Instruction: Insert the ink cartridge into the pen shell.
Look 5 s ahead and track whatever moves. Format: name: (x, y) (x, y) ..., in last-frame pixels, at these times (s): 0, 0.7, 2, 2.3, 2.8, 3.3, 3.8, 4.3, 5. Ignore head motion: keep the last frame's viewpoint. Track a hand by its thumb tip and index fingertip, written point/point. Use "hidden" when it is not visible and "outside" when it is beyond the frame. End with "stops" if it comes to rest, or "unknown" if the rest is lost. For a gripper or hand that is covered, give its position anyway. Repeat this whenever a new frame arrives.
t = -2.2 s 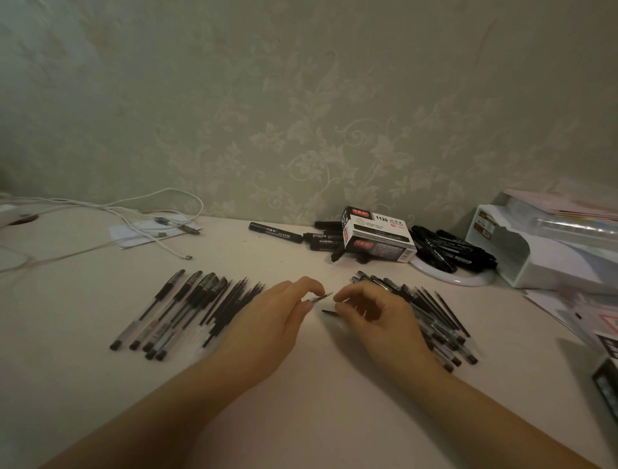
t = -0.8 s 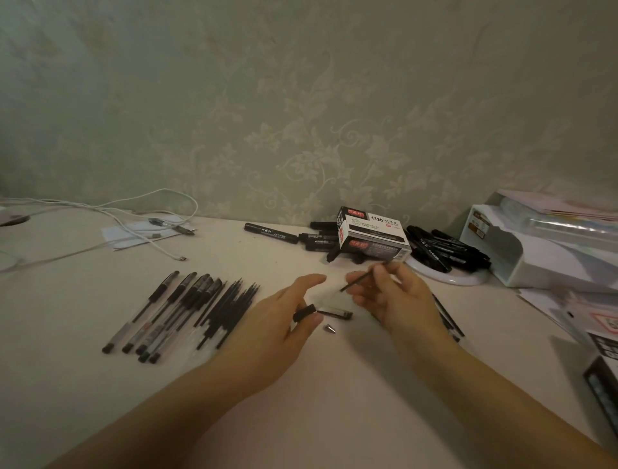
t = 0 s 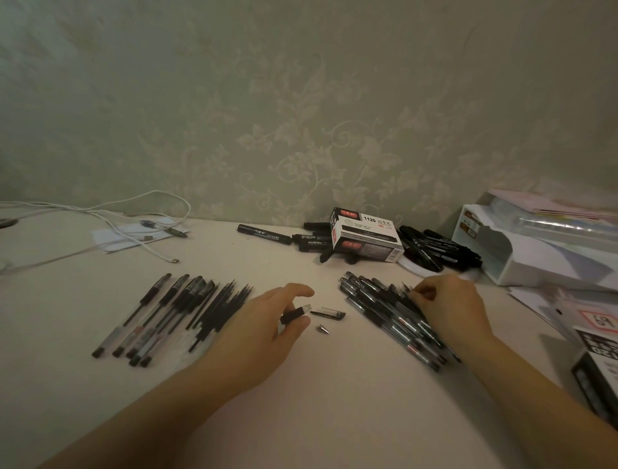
clear pen barrel with black grip: (291, 316) (236, 296) (281, 301) (282, 312) (288, 315) (291, 319) (275, 310) (273, 321) (284, 332)
black ink cartridge: hidden hidden (300, 322) (321, 310) (360, 281) (344, 287) (305, 289) (302, 308) hidden
left hand: (311, 314)/(320, 289) (248, 296)/(234, 303) (310, 296)/(315, 305) (309, 294)/(316, 295) (311, 300)/(323, 300) (319, 306)/(329, 308) (303, 292)/(313, 280) (299, 307)/(311, 305) (314, 325)/(324, 324)
right hand: (410, 294)/(412, 294) (330, 305)/(325, 307) (296, 327)/(298, 325) (322, 300)/(318, 307) (365, 276)/(357, 279) (344, 284)/(339, 288) (308, 333)/(315, 325) (324, 328)/(322, 328) (315, 327)/(316, 319)

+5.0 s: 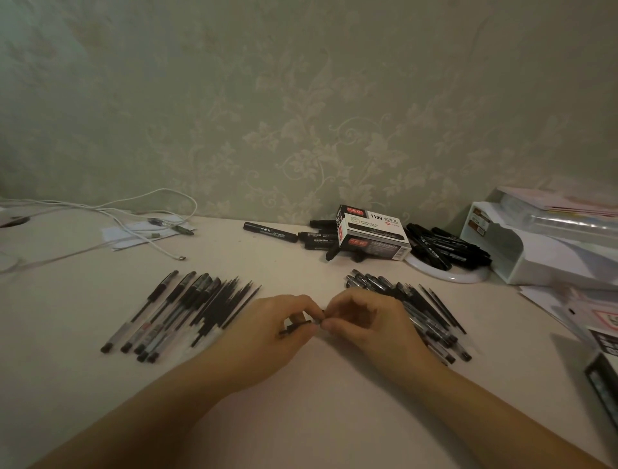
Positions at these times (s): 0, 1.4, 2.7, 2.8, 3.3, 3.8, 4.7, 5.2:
clear pen barrel with black grip: (290, 330) (291, 320) (276, 300) (274, 304) (283, 313) (286, 320) (284, 302) hidden
clear pen cap with black clip: (327, 311) (327, 311) (327, 311) (327, 312) (325, 312) (325, 316) (320, 291) hidden
silver pen tip cone: (323, 318) (322, 314) (305, 286) (304, 291) hidden hidden hidden hidden
left hand: (320, 323)/(330, 321) (319, 317)/(327, 313) (292, 293)/(300, 289) (291, 294)/(299, 292) (303, 309)/(312, 306) (312, 315)/(317, 317) (306, 295)/(310, 294) (181, 276)/(176, 278)
right hand: (321, 325)/(322, 316) (323, 309)/(322, 320) (342, 299)/(341, 290) (332, 309)/(334, 299) (332, 313)/(325, 308) (325, 319)/(321, 310) (317, 313)/(317, 279) (326, 309)/(319, 298)

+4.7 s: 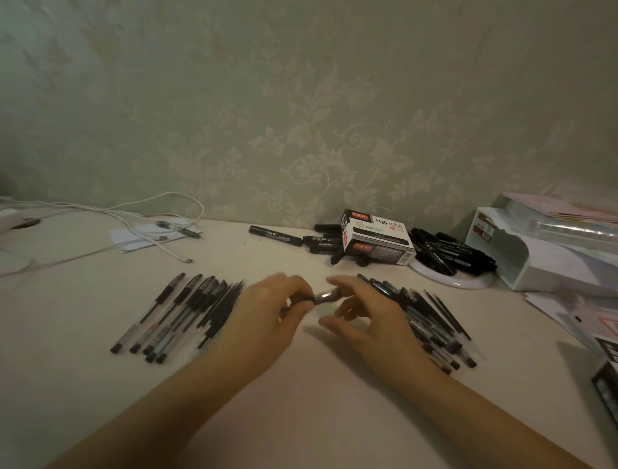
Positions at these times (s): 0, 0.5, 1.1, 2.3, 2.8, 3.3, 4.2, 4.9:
clear pen barrel with black grip: hidden hidden hidden (297, 327) (302, 322) (297, 308) (311, 315) (302, 321)
clear pen cap with black clip: hidden hidden hidden (318, 315) (323, 311) (336, 300) hidden hidden
left hand: (311, 299)/(316, 298) (188, 278)/(183, 281) (261, 282)/(258, 287) (323, 320)/(316, 336) (327, 317)/(321, 324) (312, 307)/(302, 307) (323, 314)/(327, 325) (330, 321)/(325, 324)
right hand: (322, 317)/(322, 283) (330, 313)/(324, 302) (362, 304)/(370, 302) (320, 311)/(322, 317) (322, 307)/(326, 317) (339, 301)/(342, 299) (324, 311)/(327, 336) (326, 312)/(323, 329)

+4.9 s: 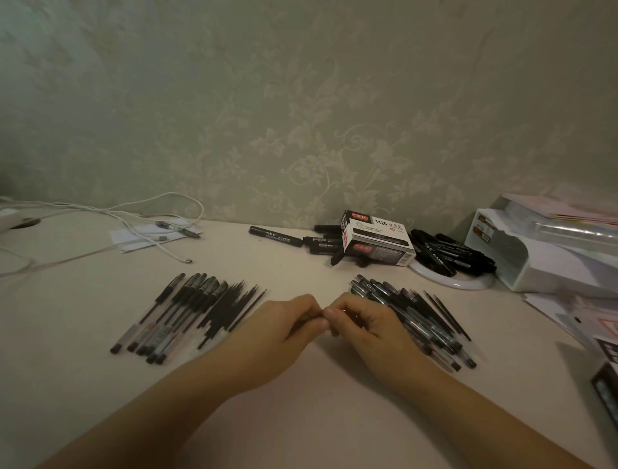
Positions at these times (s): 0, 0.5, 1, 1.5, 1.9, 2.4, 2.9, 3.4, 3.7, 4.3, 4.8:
clear pen barrel with black grip: (303, 321) (303, 321) (297, 324) (295, 314) (295, 311) (296, 316) (298, 313) (258, 286) (230, 282) (249, 297) (297, 306)
silver pen tip cone: hidden (324, 313) (325, 315) hidden hidden hidden (336, 326) stops
black ink cartridge: hidden hidden hidden (318, 305) (317, 298) (329, 298) (410, 270) hidden hidden hidden hidden
black ink cartridge: (246, 311) (246, 311) (246, 311) (246, 311) (246, 311) (246, 311) (246, 311) (246, 311) (246, 311) (261, 307) (320, 325)
left hand: (330, 322)/(325, 325) (325, 316)/(319, 321) (324, 315)/(327, 313) (310, 305)/(327, 301) (309, 300)/(333, 290) (316, 304)/(344, 284) (314, 301)/(329, 279) (273, 275)/(279, 275) (239, 283)/(229, 294) (252, 303)/(242, 313) (322, 313)/(318, 326)
right hand: (327, 312)/(323, 329) (326, 308)/(325, 322) (325, 314)/(323, 314) (330, 326)/(329, 328) (323, 315)/(327, 306) (328, 301)/(318, 299) (406, 264)/(401, 270) (424, 293)/(427, 304) (380, 285)/(380, 285) (331, 311)/(324, 303) (326, 304)/(320, 317)

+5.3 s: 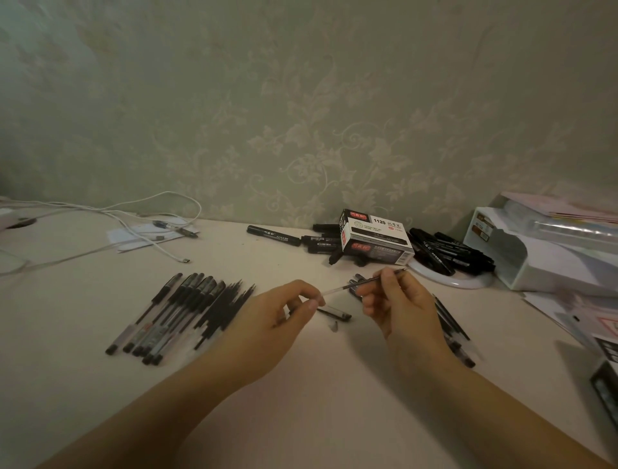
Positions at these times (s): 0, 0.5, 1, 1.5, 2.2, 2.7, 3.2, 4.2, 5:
clear pen barrel with black grip: (295, 312) (294, 315) (291, 313) (289, 327) (288, 328) (294, 326) (293, 326) (291, 324) (286, 311)
silver pen tip cone: (334, 326) (334, 326) (329, 319) (325, 312) (324, 314) (325, 316) hidden hidden (314, 298)
black ink cartridge: (362, 282) (358, 284) (316, 296) hidden hidden hidden hidden hidden hidden
left hand: (315, 301)/(326, 306) (319, 304)/(327, 309) (313, 301)/(323, 300) (316, 315)/(329, 314) (319, 316)/(329, 313) (321, 319)/(329, 316) (321, 320)/(329, 318) (319, 316)/(326, 316) (303, 305)/(319, 291)
right hand: (383, 269)/(368, 278) (373, 270)/(361, 280) (318, 325)/(320, 307) (328, 311)/(325, 307) (325, 318)/(324, 311) (325, 304)/(332, 332) (324, 303)/(329, 333) (323, 310)/(326, 329) (323, 321)/(321, 300)

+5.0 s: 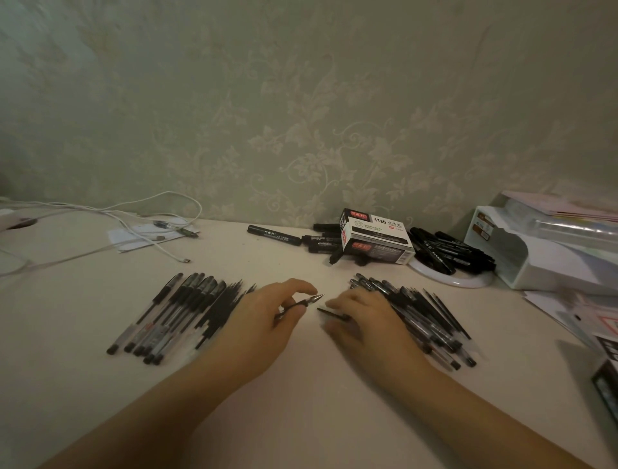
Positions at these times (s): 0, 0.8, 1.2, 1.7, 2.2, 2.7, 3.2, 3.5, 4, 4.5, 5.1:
clear pen barrel with black grip: (287, 310) (289, 326) (291, 325) (295, 323) (224, 275) hidden hidden hidden hidden hidden hidden
clear pen cap with black clip: (334, 313) (328, 315) (329, 316) (327, 319) (249, 262) hidden hidden hidden hidden hidden hidden
clear pen barrel with black grip: hidden hidden hidden hidden hidden hidden hidden hidden (340, 333) (307, 319) (295, 313)
clear pen cap with black clip: hidden hidden hidden hidden hidden hidden hidden hidden (317, 283) (320, 311) (333, 301)
left hand: (304, 304)/(320, 291) (315, 321)/(319, 312) (321, 320)/(323, 321) (322, 321)/(325, 323) (236, 266)/(234, 264) (200, 281)/(195, 277) (285, 301)/(286, 304) (288, 305)/(292, 309) (319, 306)/(325, 306) (321, 316)/(321, 329) (323, 308)/(282, 327)
right hand: (324, 321)/(322, 300) (325, 319)/(317, 312) (321, 323)/(319, 320) (322, 325)/(319, 321) (328, 307)/(323, 295) (327, 313)/(320, 306) (365, 300)/(371, 292) (364, 297)/(375, 286) (320, 299)/(324, 313) (318, 309)/(324, 316) (332, 297)/(338, 309)

